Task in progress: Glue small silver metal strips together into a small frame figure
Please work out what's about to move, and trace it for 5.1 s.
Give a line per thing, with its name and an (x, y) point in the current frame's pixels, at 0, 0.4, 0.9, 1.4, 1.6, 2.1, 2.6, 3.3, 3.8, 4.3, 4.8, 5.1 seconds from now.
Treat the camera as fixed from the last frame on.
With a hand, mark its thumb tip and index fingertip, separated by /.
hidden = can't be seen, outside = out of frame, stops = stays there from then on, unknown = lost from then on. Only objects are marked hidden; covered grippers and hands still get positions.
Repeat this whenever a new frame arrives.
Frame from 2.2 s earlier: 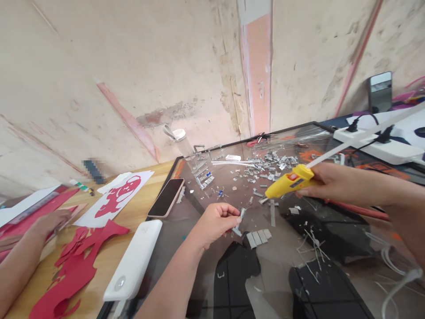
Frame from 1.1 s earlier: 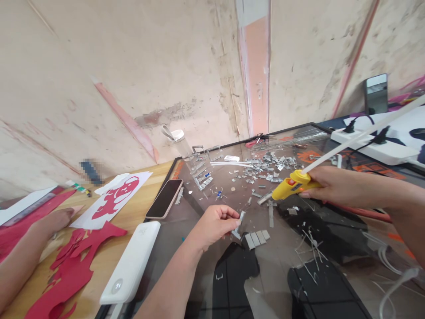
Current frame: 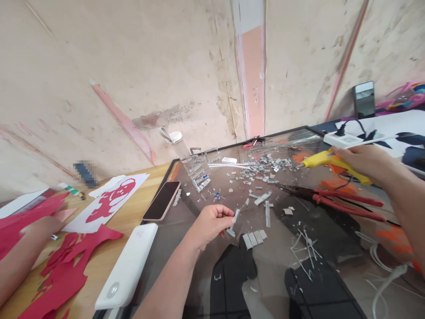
yellow hot glue gun: (329, 160) (322, 170) stops
silver metal strip: (268, 214) (268, 214) (268, 214) (265, 203) (254, 203) (243, 209) (244, 211) (242, 212) (242, 213) (243, 213) (249, 213) (249, 213)
right hand: (332, 148)/(340, 164) (323, 158)/(333, 169) (269, 204)/(282, 207) (275, 202)/(277, 207) (262, 204)/(261, 208) (252, 210)/(251, 214) (251, 211)/(253, 217) (249, 211)/(246, 214) (250, 213)/(245, 215) (249, 211)/(242, 211) (267, 205)/(264, 212) (265, 212)/(261, 213)

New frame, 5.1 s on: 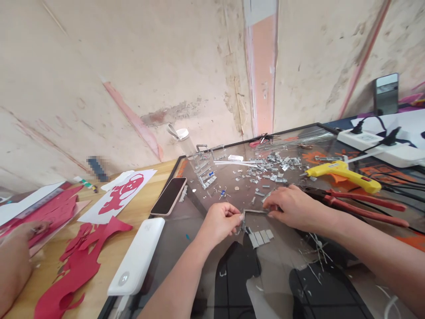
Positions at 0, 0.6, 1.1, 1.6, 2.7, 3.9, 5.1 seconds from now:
silver metal strip: (255, 212) (254, 210) (250, 212) (245, 211) stops
left hand: (243, 217)/(240, 217) (241, 216)/(238, 217) (240, 217)/(237, 217) (236, 213)/(235, 211) (232, 214)/(235, 211) (226, 196)/(218, 211) (230, 198)/(233, 195)
right hand: (272, 211)/(267, 212) (269, 214)/(264, 211) (265, 209)/(263, 214) (256, 218)/(255, 220) (262, 204)/(257, 206) (275, 192)/(268, 194) (259, 192)/(254, 195)

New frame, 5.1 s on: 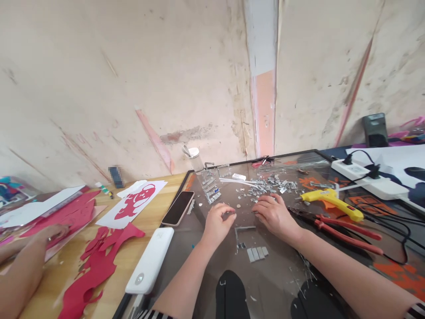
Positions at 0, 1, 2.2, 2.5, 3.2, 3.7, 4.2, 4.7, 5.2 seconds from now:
left hand: (233, 215)/(235, 212) (231, 192)/(232, 196) (246, 153)/(247, 154) (247, 179)/(248, 169) (245, 178)/(244, 180) (259, 173)/(260, 186) (280, 181)/(283, 188) (260, 190)/(262, 192) (247, 193)/(255, 191)
right hand: (258, 211)/(254, 213) (268, 200)/(265, 194) (291, 182)/(290, 178) (290, 183)/(290, 179) (288, 184)/(286, 180) (282, 187)/(281, 189) (277, 191)/(276, 191) (273, 193)/(271, 191) (271, 197)/(268, 197)

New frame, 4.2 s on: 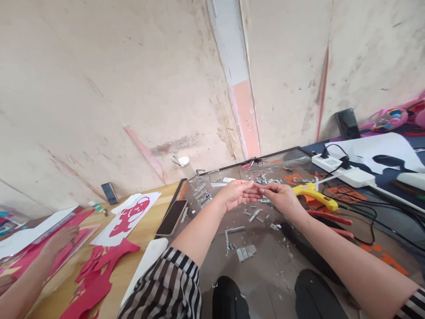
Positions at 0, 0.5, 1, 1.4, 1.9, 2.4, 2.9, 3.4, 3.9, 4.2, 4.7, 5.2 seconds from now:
left hand: (259, 182)/(263, 188) (240, 192)/(244, 194) (228, 197)/(236, 194) (218, 207)/(223, 201) (204, 214)/(211, 204) (208, 210)/(209, 206) (212, 216)/(216, 213) (201, 207)/(202, 208) (208, 211)/(202, 199) (220, 215)/(220, 206) (243, 226)/(244, 218) (228, 216)/(230, 215)
right hand: (258, 191)/(259, 192) (254, 194)/(254, 192) (251, 198)/(251, 198) (246, 198)/(252, 203) (226, 219)/(225, 211) unknown

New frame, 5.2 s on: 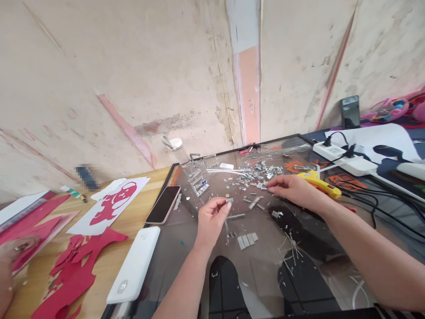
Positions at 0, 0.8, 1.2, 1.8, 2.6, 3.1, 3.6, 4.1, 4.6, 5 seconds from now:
left hand: (230, 204)/(232, 203) (222, 202)/(223, 206) (226, 203)/(223, 206) (222, 204)/(223, 201) (223, 207)/(228, 205) (240, 217)/(247, 216) (251, 227)/(261, 212) (251, 225)/(257, 215) (250, 224)/(258, 213) (250, 221)/(258, 212)
right hand: (268, 191)/(265, 190) (265, 204)/(261, 204) (259, 204)/(255, 203) (257, 203)/(254, 203) (266, 210)/(266, 213) (264, 208)/(260, 209) (272, 218)/(268, 220) (273, 220)/(270, 221) (271, 218)/(268, 218) (269, 219)/(266, 221)

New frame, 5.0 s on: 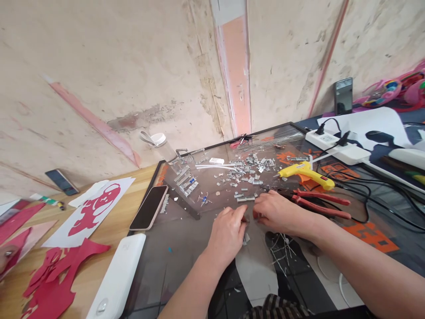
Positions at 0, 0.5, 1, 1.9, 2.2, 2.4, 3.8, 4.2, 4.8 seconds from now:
left hand: (241, 222)/(249, 211) (242, 222)/(249, 206) (236, 218)/(244, 203) (237, 216)/(239, 222) (241, 222)/(245, 222) (242, 223)/(246, 222) (242, 224)/(244, 224) stops
right hand: (261, 217)/(258, 220) (262, 218)/(258, 220) (257, 229)/(250, 229) (251, 226)/(250, 224) (248, 223)/(251, 216) (250, 226)/(253, 214) (262, 213)/(257, 215) (262, 215)/(259, 217) (259, 216)/(256, 220)

